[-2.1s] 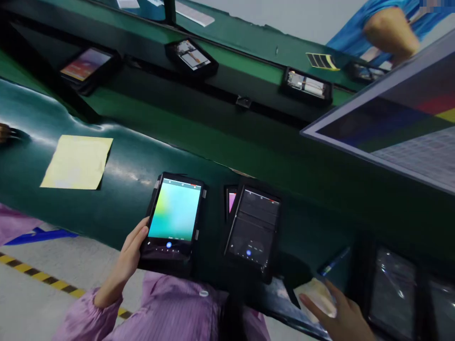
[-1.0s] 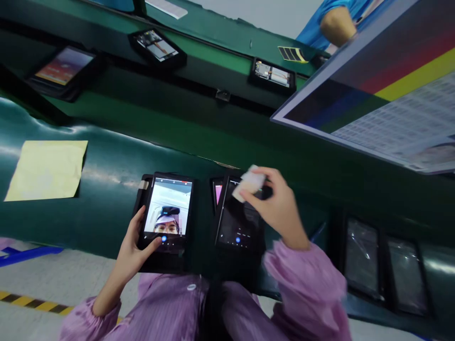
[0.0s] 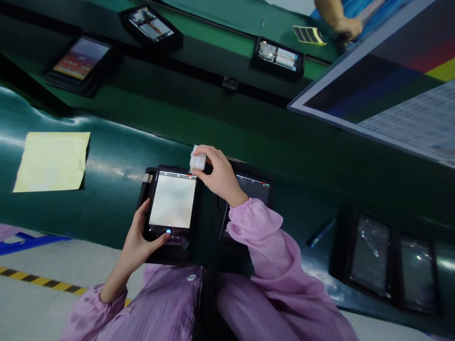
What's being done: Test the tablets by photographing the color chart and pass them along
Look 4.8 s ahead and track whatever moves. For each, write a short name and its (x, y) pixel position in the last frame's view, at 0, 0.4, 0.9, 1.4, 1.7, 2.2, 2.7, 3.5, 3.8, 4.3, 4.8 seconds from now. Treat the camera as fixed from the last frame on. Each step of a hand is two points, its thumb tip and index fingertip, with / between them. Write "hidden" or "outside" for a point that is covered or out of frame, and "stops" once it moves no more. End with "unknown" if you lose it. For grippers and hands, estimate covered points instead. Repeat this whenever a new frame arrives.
black tablet: (173, 206) (172, 206) (172, 205) (172, 206) (172, 208) (163, 218) (164, 220) (166, 217) (169, 221) (172, 220) (174, 218)
small white folded pad: (198, 159) (197, 160) (197, 160) (207, 163) (316, 209) (306, 237) stops
left hand: (169, 229)/(149, 199) (169, 228)/(149, 199) (167, 233)/(149, 199) (168, 232)/(149, 199) (148, 215)/(147, 200) (141, 227)/(139, 211) (142, 219)/(143, 209) (147, 208)/(147, 196) (150, 209)/(149, 197) stops
right hand: (196, 171)/(193, 157) (196, 171)/(192, 158) (196, 171)/(192, 158) (204, 173)/(203, 159) (300, 205)/(312, 194) (204, 209)/(203, 191) (191, 209)/(191, 192) (197, 202)/(184, 200) (201, 197)/(189, 209) (201, 193)/(181, 199) (203, 192)/(180, 197)

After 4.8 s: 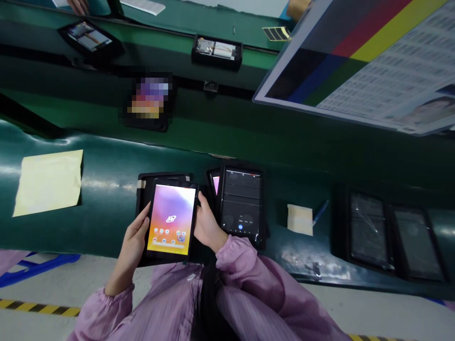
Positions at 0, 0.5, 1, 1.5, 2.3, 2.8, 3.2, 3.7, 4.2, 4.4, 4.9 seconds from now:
left hand: (150, 214)/(148, 203) (152, 218)/(149, 201) (152, 218)/(150, 201) (152, 219)/(151, 202) (153, 220)/(150, 201) (157, 223)/(151, 200) (158, 225)/(151, 199) (158, 225)/(151, 200) (158, 225)/(151, 199) (157, 224)/(150, 200) (144, 215)/(139, 203)

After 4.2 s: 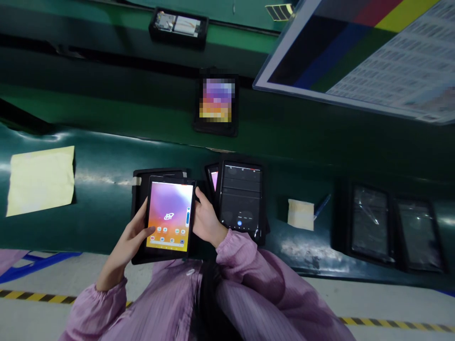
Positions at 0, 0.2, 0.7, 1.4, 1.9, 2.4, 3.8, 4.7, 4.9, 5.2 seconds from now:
black tablet: (169, 217) (169, 217) (160, 220) (159, 229) (169, 222) (177, 145) (165, 116) stops
tablet in black tray: (217, 100) (217, 100) (217, 100) (217, 100) (256, 110) (263, 95) (116, 218) (137, 203) stops
black tray with tape tabs: (160, 172) (160, 172) (160, 172) (189, 221) (198, 218) (203, 148) (189, 126) stops
left hand: (155, 222)/(148, 196) (154, 222)/(147, 197) (140, 213)/(135, 200) (138, 220)/(136, 213) (162, 249)/(135, 228) (172, 178)/(147, 154) (76, 219)/(97, 204) (118, 188)/(122, 175) stops
right hand: (193, 185)/(174, 194) (193, 186)/(175, 195) (174, 218)/(172, 204) (215, 195)/(225, 161) (256, 143)/(275, 125) (278, 123)/(281, 124) (192, 238)/(192, 204) (161, 187)/(164, 169) (163, 184)/(162, 169) (161, 189)/(162, 170)

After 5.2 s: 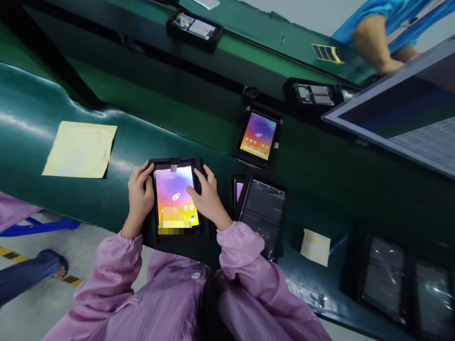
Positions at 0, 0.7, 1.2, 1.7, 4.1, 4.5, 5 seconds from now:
black tablet: (262, 214) (262, 214) (262, 214) (262, 214) hidden (272, 222) (360, 231)
tablet in black tray: (176, 198) (175, 198) (175, 198) (176, 199) (179, 201) (181, 203) (178, 213)
left hand: (149, 177)/(154, 165) (148, 177)/(154, 165) (148, 177)/(154, 165) (148, 177)/(154, 165) (191, 217)/(174, 195) (189, 217)/(168, 194) (355, 323)/(375, 288)
right hand: (189, 188)/(192, 170) (201, 192)/(192, 174) (200, 189)/(192, 171) (188, 204)/(193, 176) unknown

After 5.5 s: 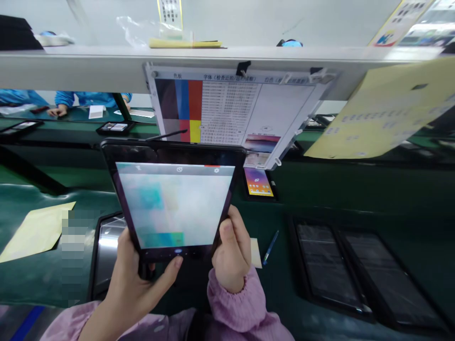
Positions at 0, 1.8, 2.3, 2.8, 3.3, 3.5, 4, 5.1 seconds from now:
black tablet: (176, 204) (177, 202) (188, 197) (189, 213) (185, 249) (184, 246) stops
small white folded pad: (255, 252) (255, 252) (255, 252) (255, 252) (255, 252) (242, 246) (220, 210) (210, 208)
right hand: (228, 221)/(223, 202) (233, 220)/(216, 201) (235, 217)/(235, 201) (221, 214)/(215, 205) (239, 243)/(262, 236) (230, 240)/(246, 226) (216, 213)/(224, 205) (207, 212)/(211, 203)

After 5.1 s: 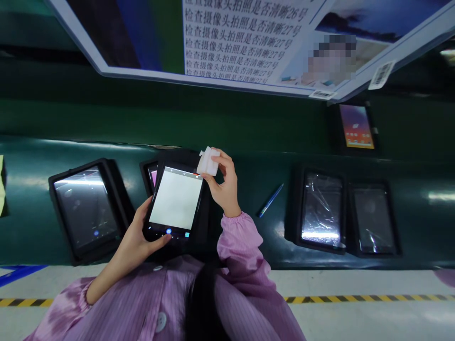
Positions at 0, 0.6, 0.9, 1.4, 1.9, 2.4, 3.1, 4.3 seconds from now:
small white folded pad: (208, 162) (231, 165) (252, 184) (255, 188) stops
right hand: (204, 171)/(210, 159) (224, 175)/(234, 161) (232, 190)/(238, 178) (213, 193)/(211, 182) (213, 193)/(207, 182) (210, 193)/(206, 180) (211, 193)/(206, 181) (212, 197)/(204, 185)

